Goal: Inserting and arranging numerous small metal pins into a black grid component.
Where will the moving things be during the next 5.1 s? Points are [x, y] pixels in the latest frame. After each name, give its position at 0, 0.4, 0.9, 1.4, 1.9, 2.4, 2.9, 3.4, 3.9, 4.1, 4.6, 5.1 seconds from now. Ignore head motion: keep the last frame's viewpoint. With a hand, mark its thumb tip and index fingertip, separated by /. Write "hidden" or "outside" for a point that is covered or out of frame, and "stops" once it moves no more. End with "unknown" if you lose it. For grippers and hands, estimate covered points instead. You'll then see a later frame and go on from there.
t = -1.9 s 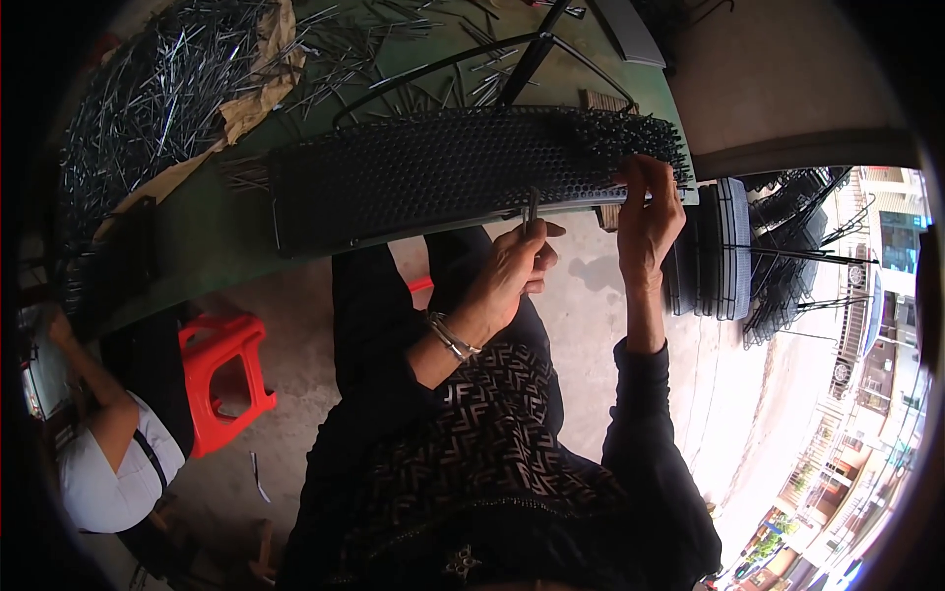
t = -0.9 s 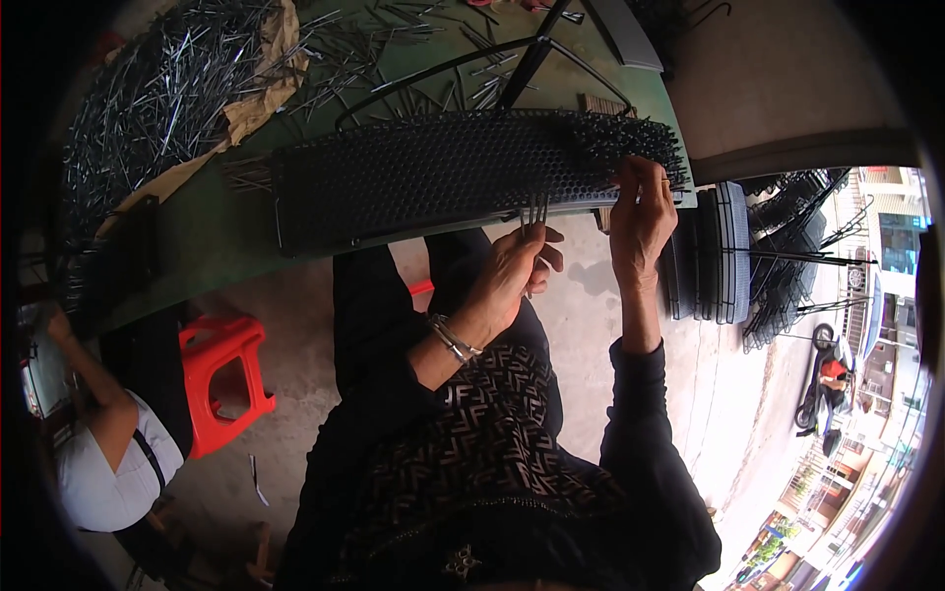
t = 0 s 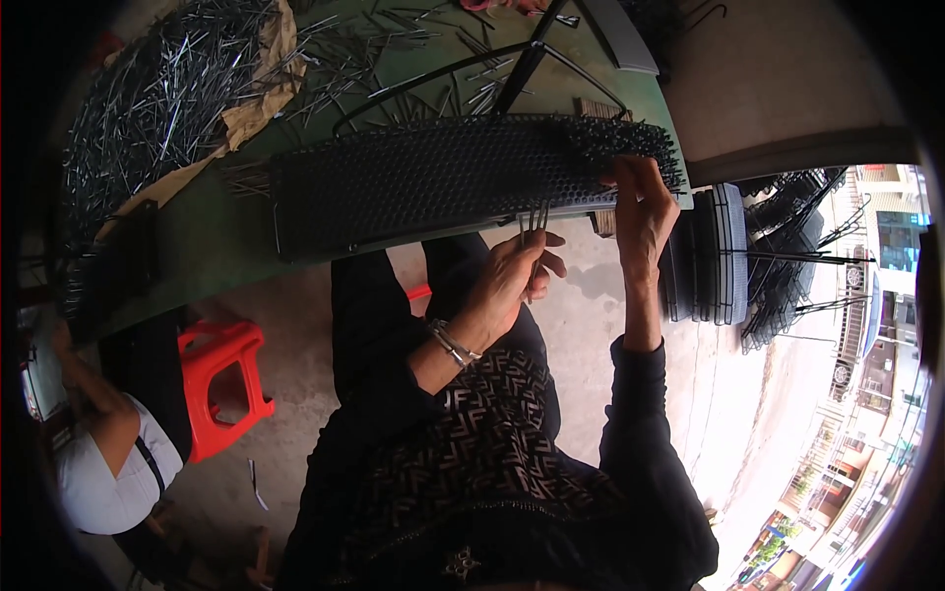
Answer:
small bunch of metal pins: [533, 232] [533, 232] [537, 230] [532, 234] [528, 234] [534, 240] [546, 257] hidden hidden hidden hidden hidden
single metal pin: hidden hidden hidden [564, 220] [594, 165] hidden hidden hidden hidden hidden hidden hidden
left hand: [542, 230]/[561, 246] [538, 227]/[559, 246] [543, 223]/[567, 241] [548, 222]/[569, 241] [538, 220]/[564, 243] [543, 220]/[572, 247] [562, 235]/[584, 268] [546, 220]/[569, 243] [537, 224]/[561, 241] [519, 224]/[547, 240] [266, 215]/[274, 192] [274, 228]/[272, 225]
right hand: [624, 165]/[619, 161] [612, 168]/[610, 162] [601, 174]/[610, 153] [594, 193]/[590, 192] [615, 148]/[612, 144] [597, 148]/[594, 131] [564, 223]/[555, 222] [615, 136]/[610, 132] [600, 135]/[597, 130] [596, 133]/[592, 129] [582, 138]/[585, 129] [574, 194]/[544, 211]

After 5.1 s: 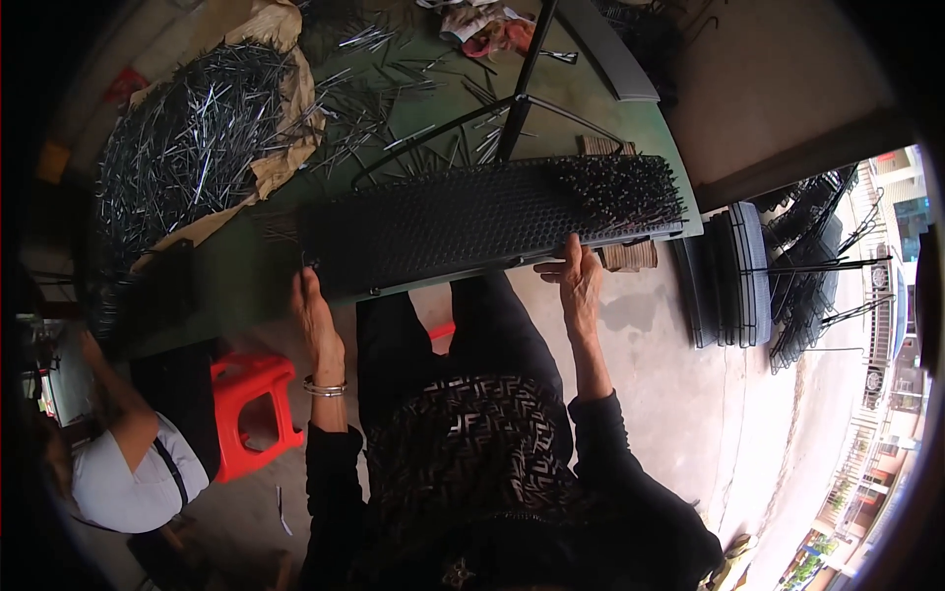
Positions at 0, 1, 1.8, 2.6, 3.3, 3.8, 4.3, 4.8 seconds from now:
black perforated grid rack: [495, 219] [464, 201] stops
large bundle of metal pins: hidden hidden hidden hidden [372, 158] [375, 163] [372, 153] [370, 111]
left hand: [303, 269]/[301, 266] [255, 171]/[234, 159] [274, 236]/[284, 239] [320, 198]/[299, 196] [345, 183]/[327, 173] [347, 160]/[351, 165] [367, 124]/[379, 126] [359, 84]/[364, 94]
right hand: [579, 231]/[554, 248] [624, 196]/[604, 234] [338, 151]/[352, 140] [367, 131]/[375, 110] [406, 123]/[409, 116] [395, 148]/[402, 131] [362, 140]/[372, 142] [374, 86]/[379, 86]

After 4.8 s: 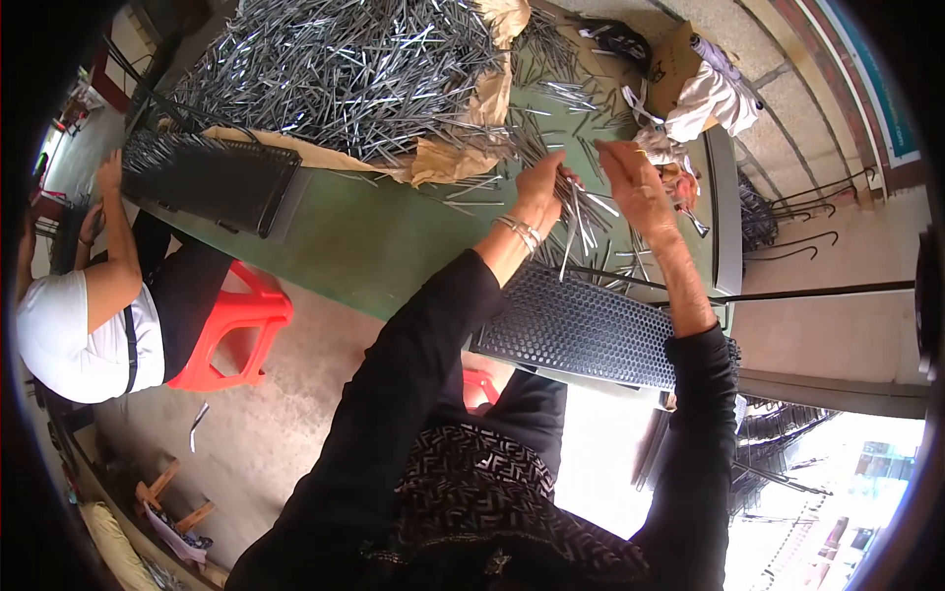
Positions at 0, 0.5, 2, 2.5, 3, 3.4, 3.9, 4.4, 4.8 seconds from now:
large bundle of metal pins: [558, 186] [547, 159] [469, 154] [483, 181] [467, 170] [444, 211] [423, 220] [395, 230] [426, 250]
left hand: [561, 151]/[559, 163] [539, 114]/[543, 130] [497, 160]/[496, 168] [507, 195]/[502, 199] [492, 197]/[489, 198] [467, 216]/[456, 196] [444, 219]/[438, 219] [417, 208]/[416, 216] [433, 223]/[440, 224]
right hand: [586, 177]/[582, 173] [588, 185]/[570, 213] [535, 271]/[534, 257] [543, 220]/[550, 219] [500, 152]/[501, 145] [434, 189]/[436, 186] [457, 164]/[461, 165] [471, 216]/[481, 188] [477, 209]/[476, 203]

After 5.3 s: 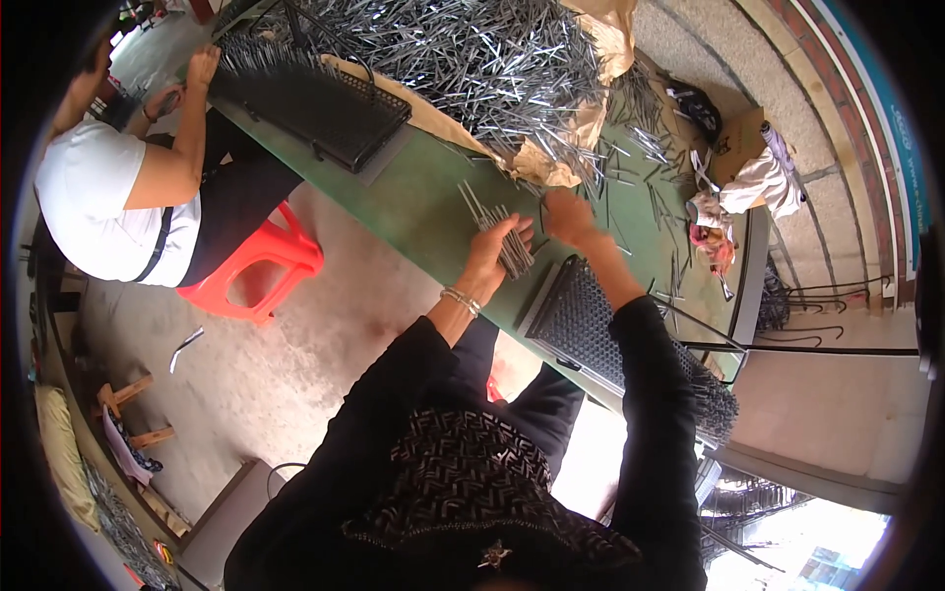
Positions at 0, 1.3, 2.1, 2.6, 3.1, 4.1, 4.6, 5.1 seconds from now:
large bundle of metal pins: [505, 239] [500, 233] [504, 234] [522, 230] [528, 215] [505, 240] [514, 243] [501, 227]
left hand: [515, 212]/[523, 217] [515, 214]/[516, 216] [522, 219]/[528, 218] [546, 234]/[539, 238] [540, 233]/[532, 218] [525, 217]/[532, 220] [525, 204]/[534, 217] [520, 230]/[511, 214]
right hand: [548, 216]/[550, 209] [524, 222]/[534, 223] [537, 202]/[539, 203] [522, 181]/[530, 173] [547, 174]/[547, 187] [566, 180]/[565, 196] [552, 206]/[551, 198] [528, 203]/[516, 195]

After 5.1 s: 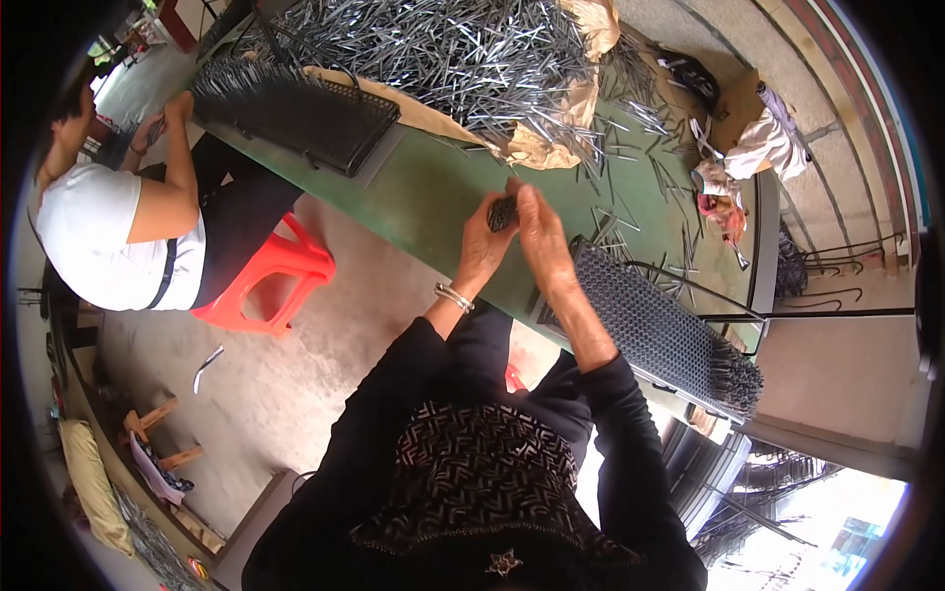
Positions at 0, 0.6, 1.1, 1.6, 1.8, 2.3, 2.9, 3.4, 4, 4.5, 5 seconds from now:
large bundle of metal pins: [502, 216] [492, 215] [631, 342] [649, 380] [649, 384] [647, 385] [636, 377] [640, 381] stops
single metal pin: hidden hidden hidden hidden hidden hidden [668, 389] [723, 355] hidden hidden hidden
left hand: [522, 216]/[512, 201] [516, 216]/[511, 205] [650, 350]/[651, 347] [665, 393]/[661, 388] [667, 396]/[663, 389] [665, 398]/[663, 392] [656, 388]/[650, 386] [656, 389]/[654, 391] [662, 391]/[657, 392] [668, 391]/[664, 392] [668, 391]/[665, 390]
right hand: [525, 188]/[514, 182] [541, 213]/[540, 195] [666, 337]/[655, 333] [684, 379]/[674, 389] [686, 386]/[676, 382] [681, 385]/[675, 374] [704, 385]/[697, 377] [739, 355]/[738, 350] [728, 334]/[731, 331] [682, 377]/[674, 371] [684, 380]/[678, 378]

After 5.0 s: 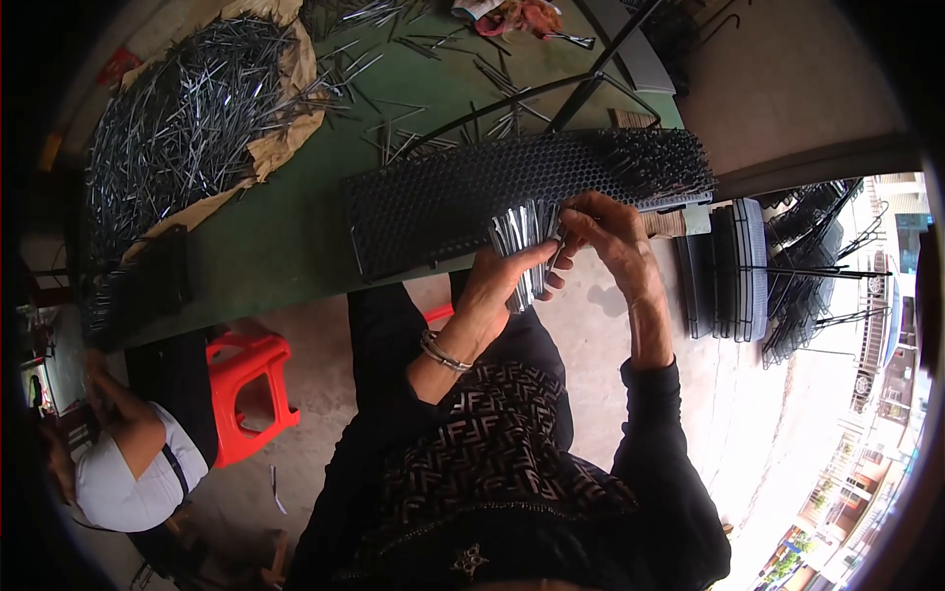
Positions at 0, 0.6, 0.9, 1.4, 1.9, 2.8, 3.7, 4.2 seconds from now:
single metal pin: hidden [561, 252] [632, 170] [622, 148] hidden hidden hidden hidden
right hand: [569, 215]/[564, 216] [582, 214]/[575, 214] [655, 153]/[649, 150] [633, 138]/[630, 134] [569, 209]/[562, 199] [568, 217]/[565, 218] [630, 125]/[627, 123] [613, 126]/[609, 124]

